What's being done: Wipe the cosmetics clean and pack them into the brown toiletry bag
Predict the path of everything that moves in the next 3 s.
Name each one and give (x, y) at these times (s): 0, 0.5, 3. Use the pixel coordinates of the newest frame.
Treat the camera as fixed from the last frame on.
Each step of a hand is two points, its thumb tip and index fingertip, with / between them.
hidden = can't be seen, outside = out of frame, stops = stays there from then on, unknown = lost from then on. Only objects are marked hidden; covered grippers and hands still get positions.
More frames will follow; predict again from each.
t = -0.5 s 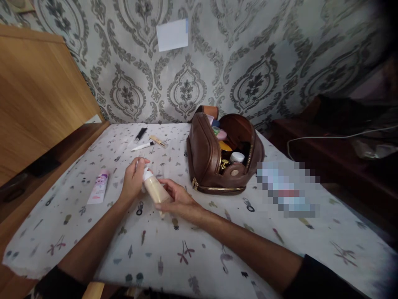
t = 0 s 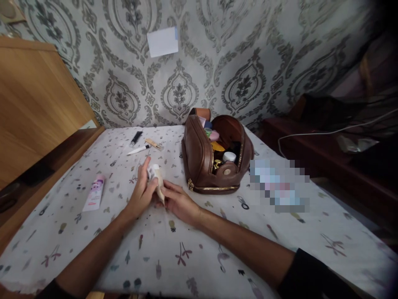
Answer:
beige cosmetic tube: (158, 183) (166, 178) (159, 188)
white wet wipe: (150, 175) (163, 181) hidden
left hand: (155, 176)/(150, 157) (160, 183)/(163, 169) unknown
right hand: (159, 189)/(153, 184) (167, 179)/(164, 176) (159, 193)/(153, 186)

